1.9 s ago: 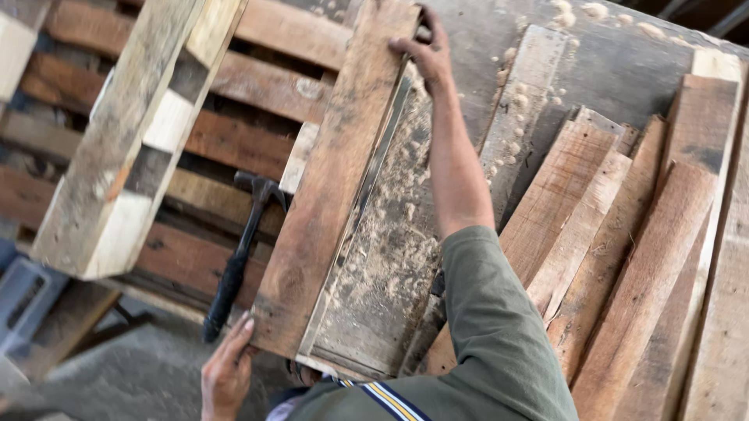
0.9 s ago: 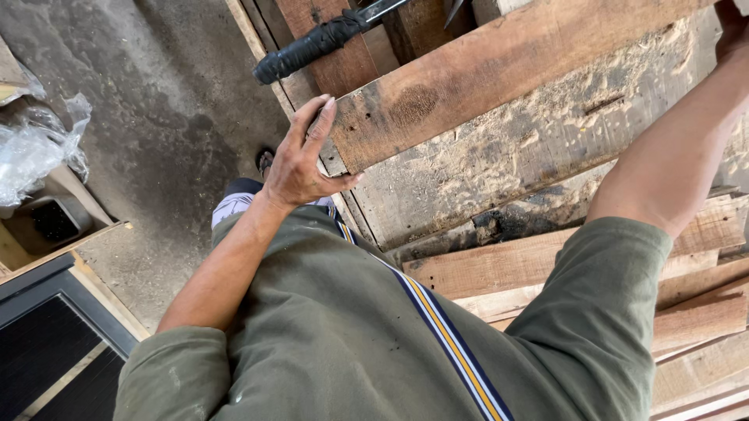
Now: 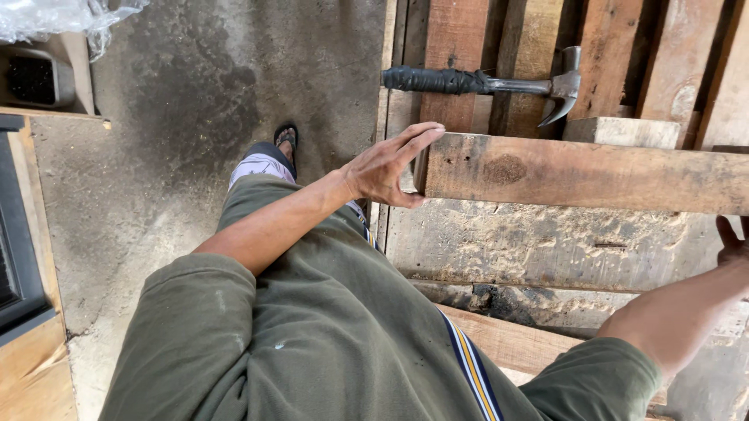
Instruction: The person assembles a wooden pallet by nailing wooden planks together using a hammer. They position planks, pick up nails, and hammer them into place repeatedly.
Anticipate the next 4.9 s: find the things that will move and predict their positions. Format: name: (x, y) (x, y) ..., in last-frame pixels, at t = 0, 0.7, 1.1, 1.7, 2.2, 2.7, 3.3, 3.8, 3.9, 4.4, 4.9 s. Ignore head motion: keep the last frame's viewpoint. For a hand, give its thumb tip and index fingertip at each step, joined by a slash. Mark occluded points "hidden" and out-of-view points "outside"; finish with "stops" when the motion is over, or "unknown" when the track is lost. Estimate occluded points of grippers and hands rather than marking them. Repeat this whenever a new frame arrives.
reddish-brown wooden plank with a knot: (620, 178) (626, 155) (607, 129) (583, 153) (574, 151) (671, 203) stops
claw hammer with black grip: (489, 84) (489, 84) (489, 84) (489, 84) (489, 84) (489, 84) (468, 143) (467, 128) (469, 130) (471, 153) (525, 176)
left hand: (421, 202)/(440, 132) (423, 144)/(438, 103) (403, 141)/(411, 101) (387, 186)/(386, 147) (410, 177)/(414, 138) (387, 128)/(388, 88) outside outside outside outside outside
right hand: outside outside outside (699, 119)/(727, 130) (700, 135)/(722, 139) (691, 163)/(703, 175) (440, 163)/(479, 150) (442, 161)/(483, 161) (444, 161)/(481, 165) (450, 167)/(489, 176) (514, 167)/(526, 175)

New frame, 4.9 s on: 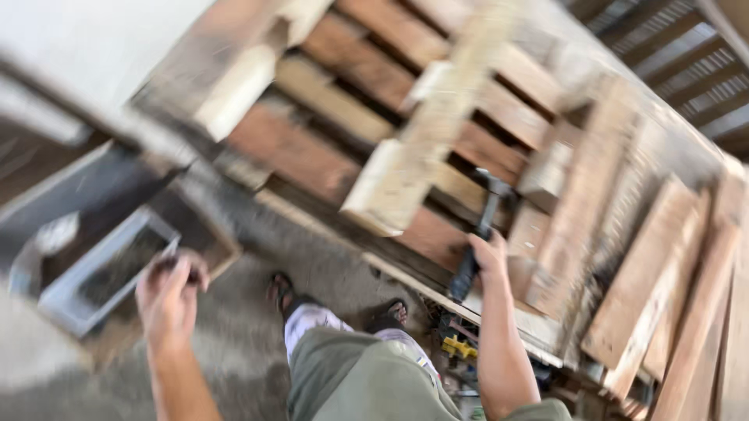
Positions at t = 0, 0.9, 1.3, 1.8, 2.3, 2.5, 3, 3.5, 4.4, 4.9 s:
claw hammer with black grip: (481, 234) (661, 297) (623, 278) (596, 272) (568, 272) (567, 272) (620, 204) (619, 185) (618, 222) (583, 231)
handful of nails: (172, 257) (497, 173) (591, 95) (587, 80) (608, 77) (593, 82) (584, 87) (561, 90) (566, 92) (575, 88)
left hand: (185, 261)/(182, 257) (506, 172)/(503, 169) (598, 98)/(596, 97) (594, 85)/(590, 75) (610, 75)/(605, 77) (597, 88)/(591, 89) (587, 89)/(586, 86) (560, 93)/(557, 88) (567, 90)/(564, 86) (577, 90)/(573, 87)
right hand: (470, 234)/(478, 228) (561, 301)/(569, 280) (551, 284)/(555, 277) (540, 279)/(546, 266) (522, 276)/(526, 266) (527, 272)/(522, 269) (572, 206)/(562, 201) (578, 180)/(567, 176) (569, 233)/(573, 222) (540, 249)/(562, 228)

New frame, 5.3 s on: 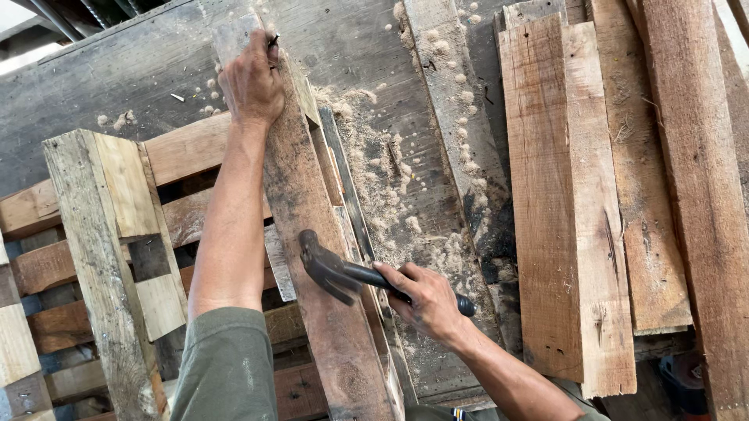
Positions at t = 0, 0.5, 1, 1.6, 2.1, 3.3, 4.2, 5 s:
claw hammer with black grip: (377, 278) (382, 275) (394, 267) (329, 86) (313, 96) (397, 224) (405, 234) (392, 213)
handful of nails: (272, 43) (258, 43) (268, 51) (272, 53) (272, 50) (183, 79) (235, 56) (246, 54)
left hand: (272, 42)/(267, 45) (270, 41)/(269, 46) (274, 49)/(279, 54) (281, 51)/(285, 50) (281, 52)/(286, 53) (183, 62)/(184, 55) (247, 51)/(246, 50) (249, 43)/(254, 51)
right hand: (390, 293)/(379, 262) (395, 291)/(384, 259) (405, 279)/(397, 255) (341, 135)/(335, 76) (319, 109)/(312, 45) (386, 239)/(405, 189) (393, 245)/(411, 196) (376, 230)/(396, 177)

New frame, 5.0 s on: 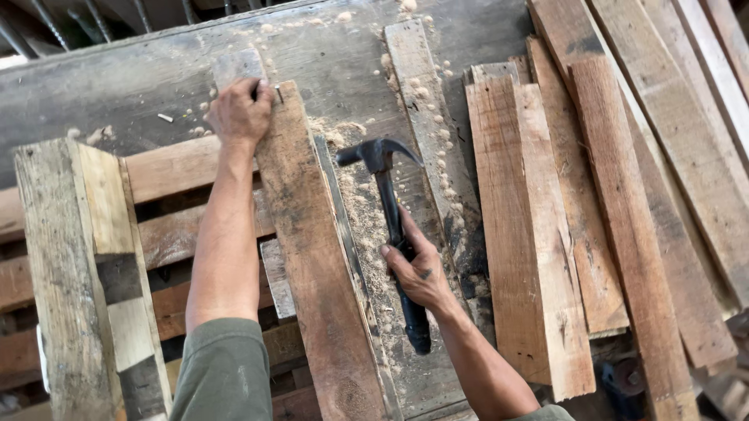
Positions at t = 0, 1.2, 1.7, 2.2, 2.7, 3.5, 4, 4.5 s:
claw hammer with black grip: (396, 234) (329, 122) (352, 115) (379, 94) (382, 96) (333, 146) (450, 327) (470, 341)
handful of nails: (256, 90) (262, 85) (264, 85) hidden hidden hidden (236, 177) outside
left hand: (263, 81)/(263, 89) (268, 79)/(267, 95) (263, 78)/(266, 93) (255, 84)/(232, 63) (250, 82)/(219, 57) (259, 88)/(207, 61) (234, 169)/(222, 157) outside
right hand: (382, 249)/(399, 202) (336, 142)/(333, 88) (351, 137)/(356, 79) (353, 125)/(369, 65) (378, 116)/(390, 82) (337, 144)/(326, 87) (437, 329)/(449, 288) (455, 392)/(457, 373)

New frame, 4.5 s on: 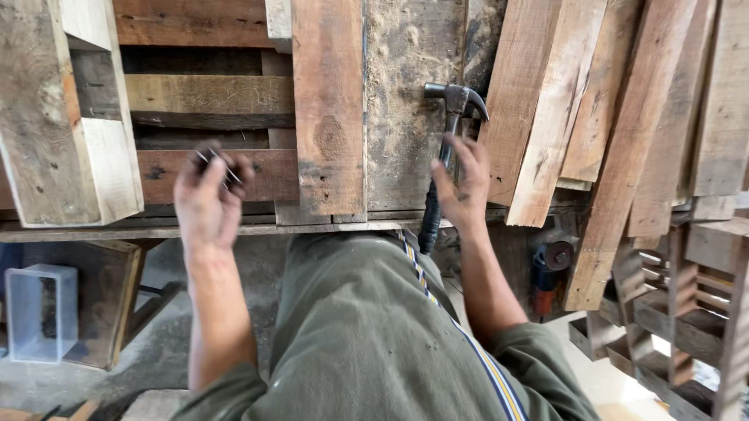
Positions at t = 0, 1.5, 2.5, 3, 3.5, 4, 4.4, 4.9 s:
claw hammer with black grip: (444, 158) (444, 158) (444, 158) (444, 158) (444, 158) (455, 154) (537, 197) (497, 232)
handful of nails: (220, 167) (304, 143) (349, 169) (357, 175) (358, 174) (356, 166) (355, 175) (351, 178)
left hand: (226, 164)/(224, 153) (309, 147)/(305, 136) (364, 173)/(362, 166) (373, 167)/(370, 163) (370, 169)/(371, 164) (369, 163)/(365, 161) (361, 172)/(362, 167) (357, 174)/(355, 170)
right hand: (432, 174)/(439, 152) (363, 201)/(376, 177) (373, 198)/(377, 181) (373, 195)/(378, 180) (406, 189)/(414, 170) (449, 152)/(445, 148) (499, 246)/(507, 215) (465, 270)/(468, 236)

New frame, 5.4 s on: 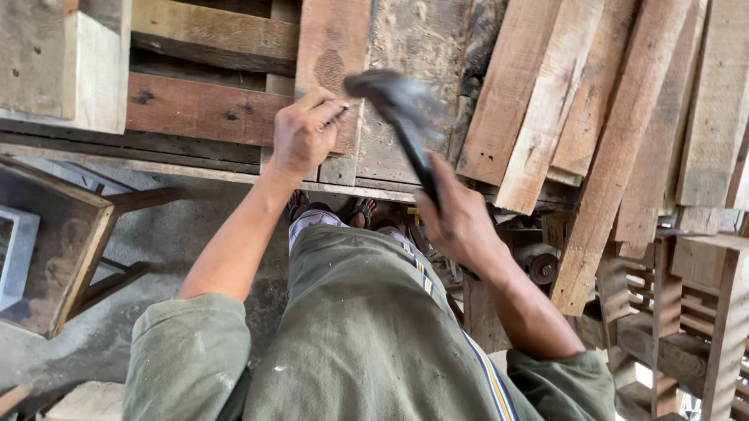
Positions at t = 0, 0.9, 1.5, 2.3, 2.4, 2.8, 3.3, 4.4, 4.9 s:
claw hammer with black grip: (419, 158) (447, 165) (441, 156) (445, 170) (528, 141) (423, 154) (402, 162) (448, 106) (438, 115)
handful of nails: (336, 116) (296, 145) (289, 146) (288, 144) (288, 146) (289, 157) (282, 150) (279, 141) (273, 142)
left hand: (341, 113)/(345, 110) (313, 128)/(289, 107) (299, 128)/(281, 108) (299, 128)/(283, 107) (296, 133)/(281, 111) (292, 137)/(277, 117) (290, 136)/(275, 116) (282, 134)/(271, 113) (275, 135)/(267, 115)
right hand: (426, 196)/(434, 155) (446, 202)/(450, 166) (439, 187)/(434, 162) (448, 202)/(448, 168) (499, 200)/(502, 162) (432, 169)/(432, 143) (415, 173)/(416, 154) (469, 143)/(470, 130) (462, 146)/(461, 140)

